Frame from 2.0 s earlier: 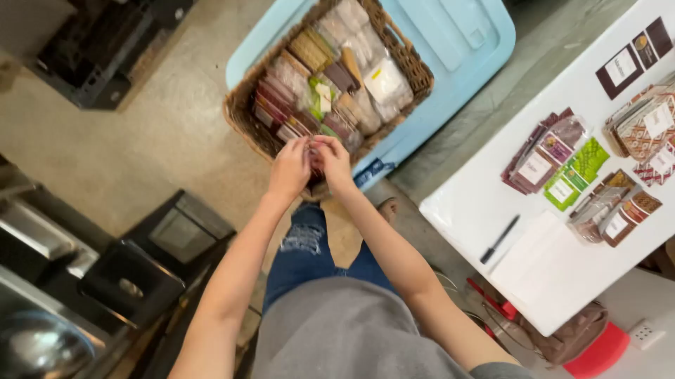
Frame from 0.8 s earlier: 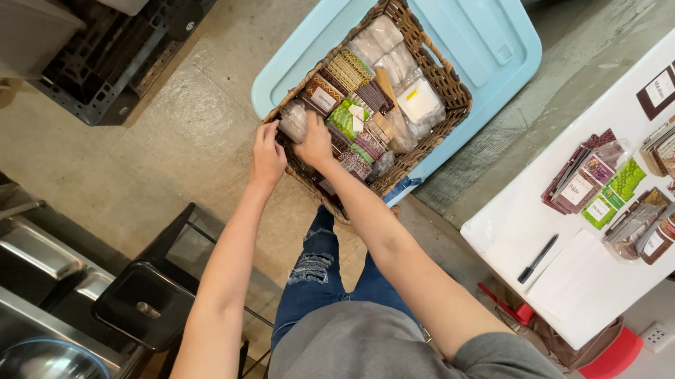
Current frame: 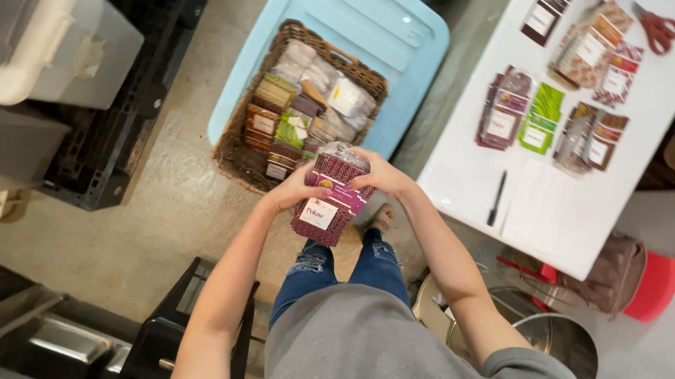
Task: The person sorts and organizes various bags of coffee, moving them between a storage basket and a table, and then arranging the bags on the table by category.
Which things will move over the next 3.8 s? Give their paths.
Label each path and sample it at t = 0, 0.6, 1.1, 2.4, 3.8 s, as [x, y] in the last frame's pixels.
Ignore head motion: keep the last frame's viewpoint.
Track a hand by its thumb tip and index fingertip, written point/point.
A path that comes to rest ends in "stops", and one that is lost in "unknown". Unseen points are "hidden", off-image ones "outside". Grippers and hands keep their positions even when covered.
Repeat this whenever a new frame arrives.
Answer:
stack of purple Pukaw coffee packets: [329, 200] [485, 213] [567, 213] [587, 202] [566, 184]
plastic-wrapped red and white Sinag packets: [343, 151] [480, 164] [557, 165] [565, 164] [536, 161]
left hand: [350, 202]/[333, 163] [483, 207]/[463, 179] [536, 219]/[525, 179] [569, 216]/[549, 173] [554, 199]/[526, 167]
right hand: [345, 192]/[336, 160] [479, 220]/[491, 205] [566, 226]/[568, 212] [572, 215]/[570, 199] [655, 181]/[656, 178]

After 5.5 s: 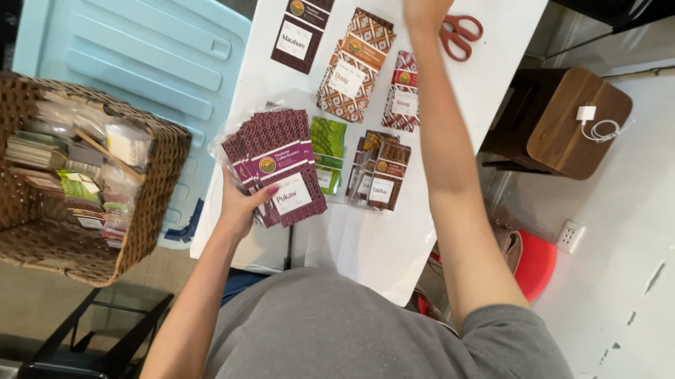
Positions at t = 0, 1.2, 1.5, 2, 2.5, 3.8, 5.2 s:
stack of purple Pukaw coffee packets: [280, 166] [307, 259] [300, 262] [270, 283] [274, 259] [249, 219] [244, 232]
plastic-wrapped red and white Sinag packets: [225, 145] [254, 241] [240, 248] [208, 280] [203, 266] [188, 233] [289, 261]
left hand: [280, 188]/[243, 153] [273, 269]/[240, 236] [254, 267]/[225, 234] [222, 296]/[209, 265] [213, 297]/[177, 262] [188, 250]/[160, 219] [277, 293]/[281, 254]
right hand: [371, 1]/outside [303, 273]/[301, 258] [311, 274]/[305, 258] [294, 291]/[284, 274] [276, 275]/[269, 260] [237, 235]/[271, 218] [297, 273]/[299, 247]

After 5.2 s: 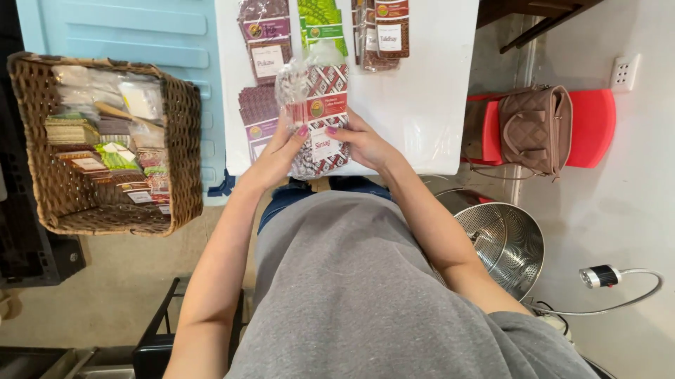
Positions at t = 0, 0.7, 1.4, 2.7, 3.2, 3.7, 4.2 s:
plastic-wrapped red and white Sinag packets: [316, 116] outside outside stops
bundle of brown Talidhay coffee packets: [380, 32] [380, 32] [380, 32] [375, 24] [387, 14] [402, 18] outside
left hand: [310, 126]/[303, 95] [348, 59]/[348, 53] [377, 30]/[347, 26] [369, 51]/[345, 30] [366, 52]/[346, 28] [379, 62]/[366, 35] [379, 77]/[389, 49]
right hand: [328, 129]/[322, 103] outside outside [373, 28]/[381, 17] [390, 15]/[398, 4] [403, 24]/[414, 11] outside

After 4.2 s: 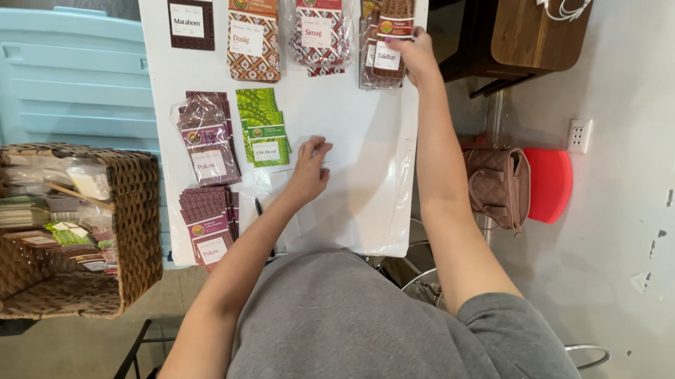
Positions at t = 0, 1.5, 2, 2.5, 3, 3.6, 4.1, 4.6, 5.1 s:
bundle of brown Talidhay coffee packets: [386, 44] [378, 58] stops
piece of jute twine: hidden hidden hidden hidden hidden hidden [84, 259] [143, 225] [221, 122]
left hand: [323, 170]/[330, 146] [283, 258]/[284, 245] [199, 289]/[196, 279] [72, 301]/[59, 290] [73, 267]/[76, 255] [44, 267]/[49, 253] outside/[23, 270] [90, 272]/[86, 256] [180, 234]/[170, 216]
right hand: [386, 43]/[401, 29] [313, 232]/[314, 220] [203, 292]/[192, 295] [83, 303]/[71, 306] [99, 273]/[91, 273] [110, 266]/[109, 265] [23, 284]/[27, 279] [95, 255]/[100, 252] [176, 145]/[179, 142]

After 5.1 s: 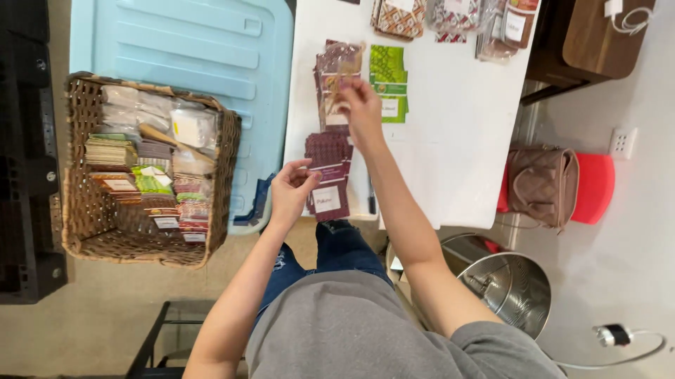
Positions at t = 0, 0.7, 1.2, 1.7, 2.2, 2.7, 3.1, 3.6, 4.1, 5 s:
piece of jute twine: [340, 84] [327, 15] stops
cream masking tape label: [156, 175] [156, 175] [156, 175] [156, 175] [156, 175] [158, 176] [159, 175] [123, 171] [137, 179] [300, 140]
left hand: [317, 176]/[308, 158] [303, 183]/[296, 170] [215, 227]/[203, 213] [139, 227]/[126, 206] [138, 218]/[126, 193] [149, 186]/[139, 172] [156, 176]/[151, 169] [113, 178]/[110, 179] [125, 188]/[124, 177] [269, 160]/[271, 139]
right hand: [337, 86]/[340, 84] [332, 36]/[324, 28] [204, 210]/[193, 206] [155, 176]/[150, 167] [158, 178]/[161, 165] [165, 180]/[168, 169] [160, 180]/[154, 172] [145, 177]/[134, 168] [146, 176]/[147, 172] [319, 139]/[323, 132]

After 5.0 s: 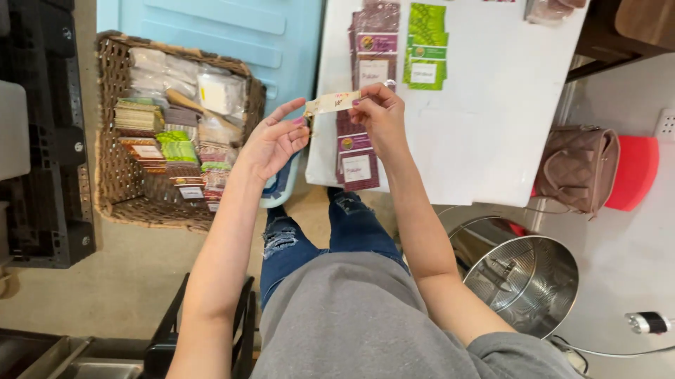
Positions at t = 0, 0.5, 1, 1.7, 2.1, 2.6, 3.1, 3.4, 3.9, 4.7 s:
cream masking tape label: [333, 102] [438, 36] outside outside hidden hidden hidden hidden hidden hidden
thin tan rubber bands: [307, 122] [373, 98] [421, 3] outside outside outside outside outside [417, 86] [392, 108]
left hand: [302, 121]/[303, 100] [363, 103]/[356, 76] [403, 5]/outside outside outside outside outside outside [404, 96]/[409, 91] [274, 146]/[269, 133]
right hand: [353, 101]/[358, 94] [452, 46]/[463, 45] outside outside outside outside outside outside [422, 87]/[422, 84] [284, 137]/[289, 140]

